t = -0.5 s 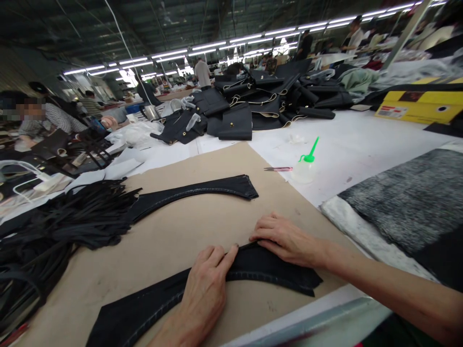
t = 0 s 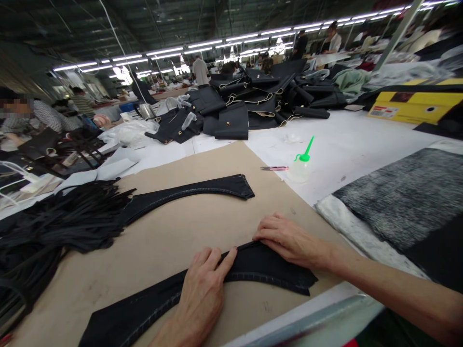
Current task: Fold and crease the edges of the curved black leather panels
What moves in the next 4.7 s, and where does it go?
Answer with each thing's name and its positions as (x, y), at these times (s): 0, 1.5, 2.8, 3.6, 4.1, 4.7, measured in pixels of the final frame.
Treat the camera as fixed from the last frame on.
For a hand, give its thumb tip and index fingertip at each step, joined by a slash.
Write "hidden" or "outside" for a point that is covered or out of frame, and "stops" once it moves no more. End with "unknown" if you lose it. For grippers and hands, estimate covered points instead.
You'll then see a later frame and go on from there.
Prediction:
curved black leather panel: (206, 273) (211, 275) (213, 276) (216, 271) (232, 265) (235, 264)
left hand: (217, 267)/(234, 247) (227, 264)/(248, 248) (233, 270)/(251, 248) (248, 250)/(262, 243) (273, 235)/(279, 237) (275, 239)/(283, 239)
right hand: (263, 240)/(255, 244) (281, 235)/(268, 235) (281, 230)/(282, 239) (288, 236)/(286, 233) stops

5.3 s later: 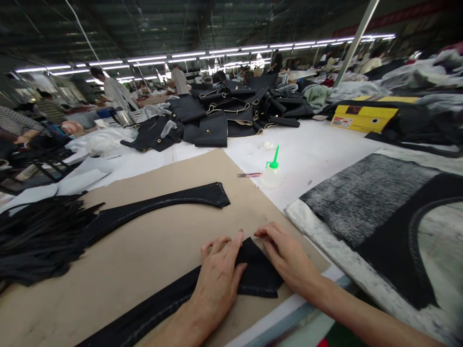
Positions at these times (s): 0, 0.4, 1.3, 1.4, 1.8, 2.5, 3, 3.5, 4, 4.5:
curved black leather panel: (188, 289) (184, 292) (185, 293) (183, 295) (213, 277) (207, 285) (202, 295) (195, 296) (199, 301) (185, 259)
left hand: (237, 263)/(244, 235) (231, 265)/(238, 248) (199, 285)/(216, 267) (201, 286)/(215, 268) (118, 343)/(143, 300) (205, 321)/(196, 278) outside/(110, 332) outside outside (56, 294)/(66, 279)
right hand: (267, 239)/(256, 239) (260, 254)/(240, 246) (248, 264)/(221, 253) (251, 269)/(223, 260) unknown

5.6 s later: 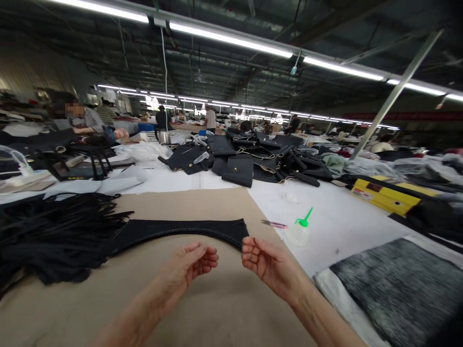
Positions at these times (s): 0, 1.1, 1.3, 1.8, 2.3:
left hand: (212, 245)/(216, 253) outside outside outside outside
right hand: (257, 239)/(248, 242) outside outside outside outside

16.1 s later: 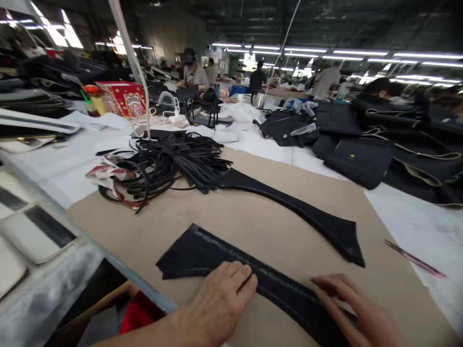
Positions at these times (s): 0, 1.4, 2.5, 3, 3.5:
curved black leather panel: (269, 283) (252, 271) (258, 276) (242, 267) (233, 264)
left hand: (241, 290)/(256, 277) (228, 296)/(256, 274) (236, 273)/(246, 258) (195, 238)/(205, 237) (192, 225)/(197, 224)
right hand: (315, 292)/(305, 281) (259, 262)/(254, 263) (297, 296)/(269, 272) unknown

